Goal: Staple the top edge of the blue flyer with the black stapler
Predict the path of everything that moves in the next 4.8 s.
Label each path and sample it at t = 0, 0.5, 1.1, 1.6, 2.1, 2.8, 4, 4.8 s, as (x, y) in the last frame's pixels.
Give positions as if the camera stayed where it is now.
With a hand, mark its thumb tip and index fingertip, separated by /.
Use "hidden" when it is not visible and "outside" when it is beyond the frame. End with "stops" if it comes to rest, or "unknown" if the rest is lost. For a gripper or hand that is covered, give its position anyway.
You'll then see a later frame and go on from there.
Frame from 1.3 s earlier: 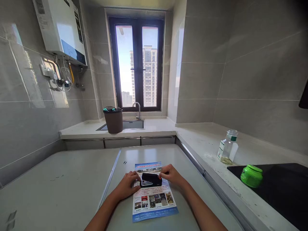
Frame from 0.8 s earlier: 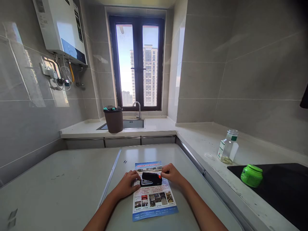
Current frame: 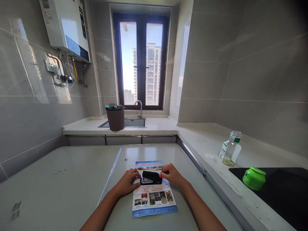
black stapler: (151, 178) (151, 178) (152, 178) (151, 178) (151, 177) (147, 170) (154, 171) (152, 180)
left hand: (139, 184)/(141, 181) (139, 184)/(142, 180) (140, 184)/(142, 180) (140, 184)/(141, 180) (140, 182)/(140, 181) (138, 171)/(140, 170) (132, 166)/(132, 165) (134, 165)/(135, 167)
right hand: (163, 174)/(169, 175) (162, 175)/(169, 178) (162, 175)/(169, 180) (162, 174)/(168, 180) (151, 182)/(150, 172) (155, 174)/(147, 171) (157, 175)/(154, 167) (154, 185)/(153, 177)

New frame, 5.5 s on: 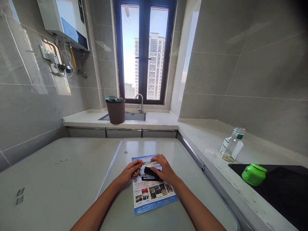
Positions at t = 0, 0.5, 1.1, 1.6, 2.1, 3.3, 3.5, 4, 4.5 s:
left hand: (140, 165)/(143, 165) (145, 174)/(147, 169) (140, 165)/(141, 163) (133, 157)/(132, 160) (133, 157)/(133, 160) (123, 157)/(129, 153) (122, 158)/(129, 154) (129, 160)/(131, 161) (136, 165)/(138, 166)
right hand: (151, 168)/(150, 162) (144, 176)/(139, 173) (165, 155)/(163, 156) (169, 159)/(166, 158) (168, 159)/(164, 155) (168, 161)/(164, 158) (168, 161)/(164, 158) (167, 160)/(163, 158) (163, 158)/(160, 157)

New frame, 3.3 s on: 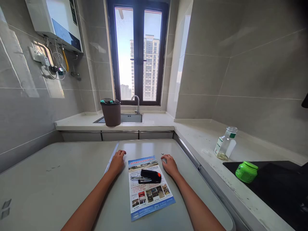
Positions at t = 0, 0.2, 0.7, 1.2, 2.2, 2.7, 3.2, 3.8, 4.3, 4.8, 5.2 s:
black stapler: (150, 176) (150, 176) (150, 176) (150, 176) (150, 176) (150, 176) (150, 177) (150, 176) (144, 179) (145, 177) (159, 160)
blue flyer: (149, 187) (149, 187) (149, 187) (149, 187) (149, 187) (149, 187) (149, 187) (149, 187) (149, 187) (149, 187) (144, 191)
left hand: (119, 160)/(125, 155) (118, 162)/(126, 157) (125, 163)/(127, 164) (132, 168)/(134, 169) (130, 165)/(134, 166) (135, 179)/(138, 177) (136, 180)/(138, 178) (131, 181)/(133, 179) (134, 179)/(136, 179) (134, 171)/(135, 168) (132, 171)/(135, 167)
right hand: (165, 163)/(161, 159) (165, 162)/(161, 159) (164, 162)/(160, 160) (160, 159)/(156, 159) (168, 158)/(166, 160) (166, 159)/(164, 161) (165, 160)/(163, 161) (152, 168)/(150, 167) (144, 186)/(141, 176) (145, 181)/(142, 172) (160, 161)/(158, 154)

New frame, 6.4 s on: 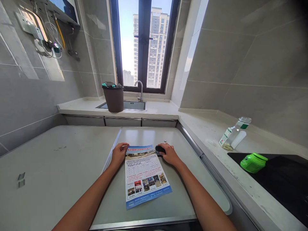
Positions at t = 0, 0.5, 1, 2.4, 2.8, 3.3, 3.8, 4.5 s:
black stapler: (161, 150) (156, 153) (155, 153) (158, 152) (162, 143) (139, 161) (164, 158) (168, 158)
blue flyer: (145, 175) (145, 179) (146, 176) (147, 177) (146, 178) (146, 178) (170, 173) (172, 172)
left hand: (129, 146)/(129, 145) (134, 151)/(136, 149) (133, 150)/(135, 148) (132, 154)/(136, 154) (131, 152)/(136, 154) (126, 150)/(132, 149) (124, 152)/(128, 152) (117, 147)/(116, 144)
right hand: (161, 153)/(157, 147) (155, 155)/(151, 149) (154, 154)/(149, 150) (163, 155)/(157, 149) (166, 147)/(164, 142) (142, 164)/(140, 157) (166, 163)/(161, 157) (175, 142)/(175, 148)

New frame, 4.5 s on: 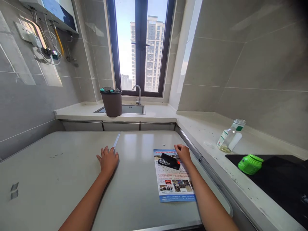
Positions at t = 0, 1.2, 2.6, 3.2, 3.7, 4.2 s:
blue flyer: (173, 175) (173, 175) (168, 175) (121, 173) (122, 170) (122, 170)
left hand: (116, 152)/(114, 149) (118, 156)/(114, 151) (118, 155)/(114, 151) (106, 152)/(110, 152) stops
right hand: (174, 145)/(175, 152) (171, 150)/(173, 154) (164, 152)/(158, 146) (128, 151)/(123, 142) (128, 146)/(127, 141) (151, 151)/(153, 156)

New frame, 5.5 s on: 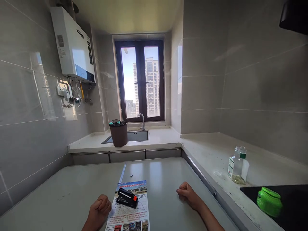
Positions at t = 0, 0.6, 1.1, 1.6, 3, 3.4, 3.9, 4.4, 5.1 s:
black stapler: (127, 198) (127, 198) (127, 199) (140, 202) (154, 198) stops
blue flyer: (130, 212) (130, 212) (131, 212) (145, 214) (158, 219) stops
left hand: (106, 202)/(99, 209) (106, 201)/(100, 209) (120, 195)/(121, 188) (133, 205)/(139, 197) (147, 205)/(150, 195) (145, 205)/(144, 200) stops
right hand: (177, 190)/(186, 192) (178, 201)/(184, 194) (177, 201)/(182, 196) (176, 202)/(182, 198) (162, 204)/(156, 191) (159, 203)/(158, 195) (160, 202)/(160, 196) (162, 197)/(162, 197) (161, 197)/(162, 196)

